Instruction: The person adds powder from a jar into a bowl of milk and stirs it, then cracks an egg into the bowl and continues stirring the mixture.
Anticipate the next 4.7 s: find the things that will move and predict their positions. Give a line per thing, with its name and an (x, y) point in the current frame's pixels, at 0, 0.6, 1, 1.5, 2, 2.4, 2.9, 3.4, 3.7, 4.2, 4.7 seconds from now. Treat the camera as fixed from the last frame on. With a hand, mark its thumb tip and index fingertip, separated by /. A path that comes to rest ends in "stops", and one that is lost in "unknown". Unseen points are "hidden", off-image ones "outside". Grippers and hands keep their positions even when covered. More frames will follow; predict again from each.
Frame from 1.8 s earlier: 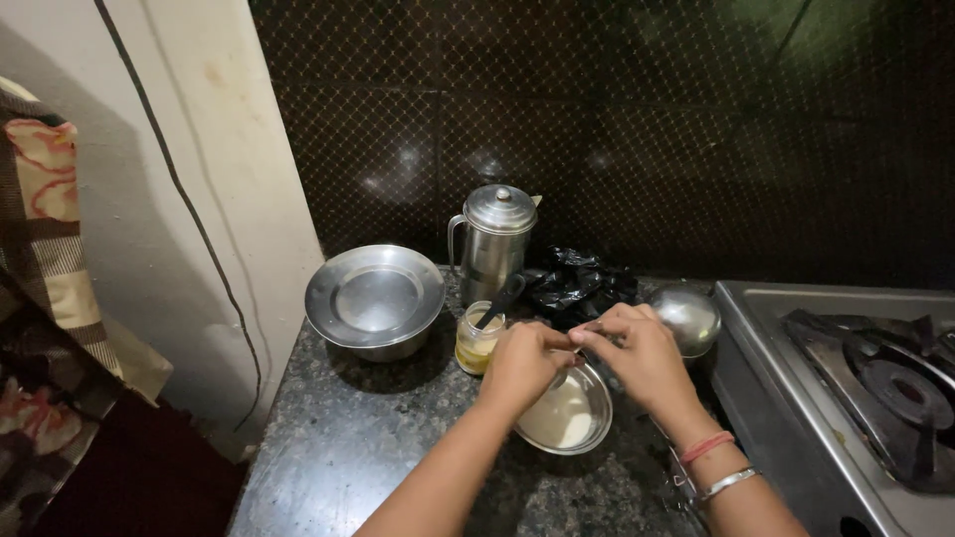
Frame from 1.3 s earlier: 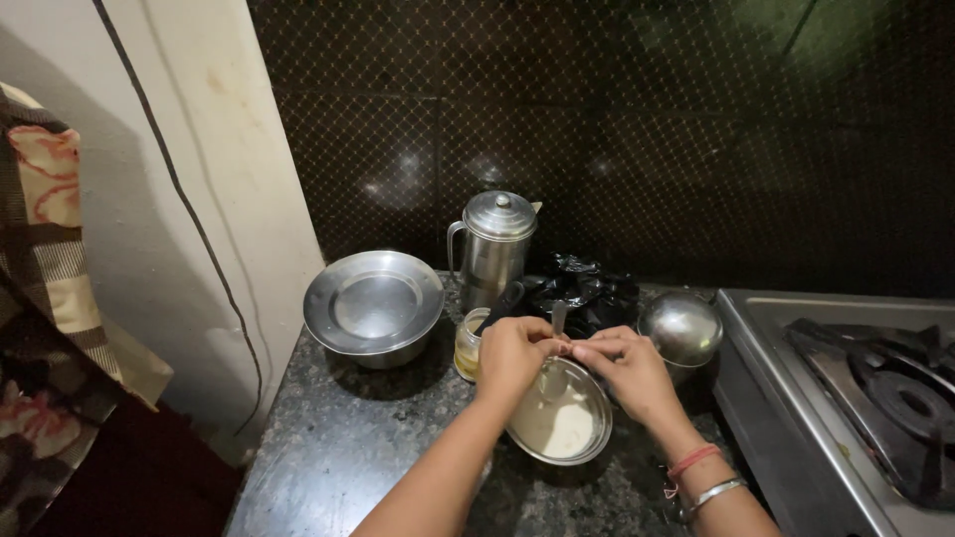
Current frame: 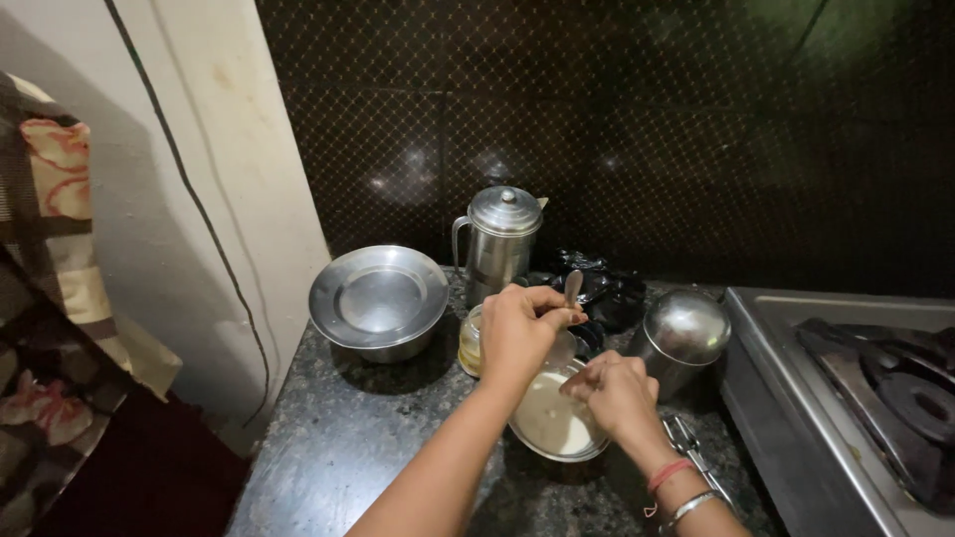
steel spoon: (567, 321) (553, 326) (552, 327) (550, 327) (550, 329) (547, 330) (543, 330) (541, 331) (539, 331) (535, 331) (549, 338)
left hand: (576, 312)/(573, 304) (563, 320)/(560, 315) (561, 321)/(555, 315) (561, 322)/(552, 317) (558, 323)/(555, 318) (557, 324)/(551, 318) (552, 323)/(549, 319) (551, 324)/(545, 319) (547, 323)/(543, 317) (545, 324)/(539, 320) (553, 327)/(553, 322)
right hand: (570, 392)/(569, 388) (573, 392)/(578, 388) (573, 379)/(572, 395) (561, 383)/(577, 391) (572, 397)/(576, 390) (558, 405)/(568, 393) (566, 396)/(565, 388) (577, 384)/(568, 401) (571, 400)/(572, 397) (588, 400)/(581, 403) (601, 383)/(599, 370)

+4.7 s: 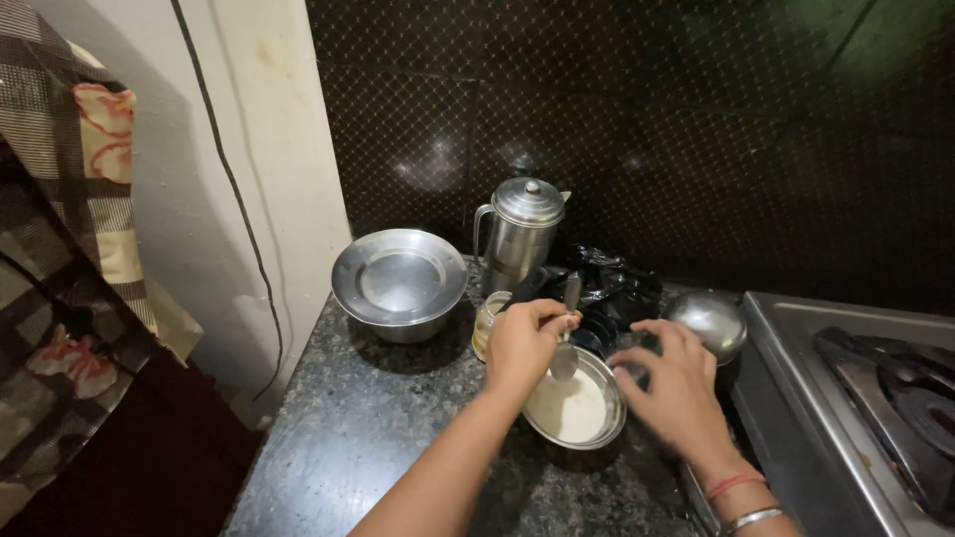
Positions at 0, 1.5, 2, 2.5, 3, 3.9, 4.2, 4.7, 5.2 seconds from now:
steel spoon: (567, 328) (603, 378) (603, 374) (611, 381) (601, 377) (614, 384) (603, 405) (617, 385) (628, 392)
left hand: (572, 317)/(573, 313) (522, 381)/(501, 380) (503, 378)/(502, 397) (509, 377)/(504, 404) stops
right hand: (616, 376)/(615, 364) (599, 371)/(593, 380) (610, 369)/(607, 369) (615, 374)/(601, 381) (624, 371)/(607, 370) (631, 376)/(619, 373) (623, 395)/(611, 391) (624, 380)/(619, 376) (645, 375)/(633, 378)

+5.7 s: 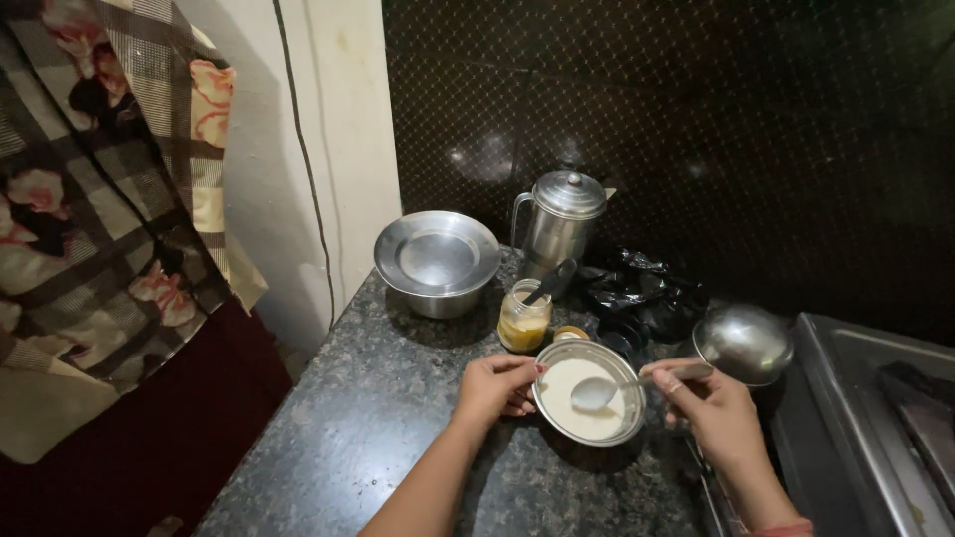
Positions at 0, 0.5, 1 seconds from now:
steel spoon: (636, 383) (642, 372) (627, 359)
right hand: (662, 371)/(652, 376) (648, 370)/(642, 365) (630, 379)/(625, 353)

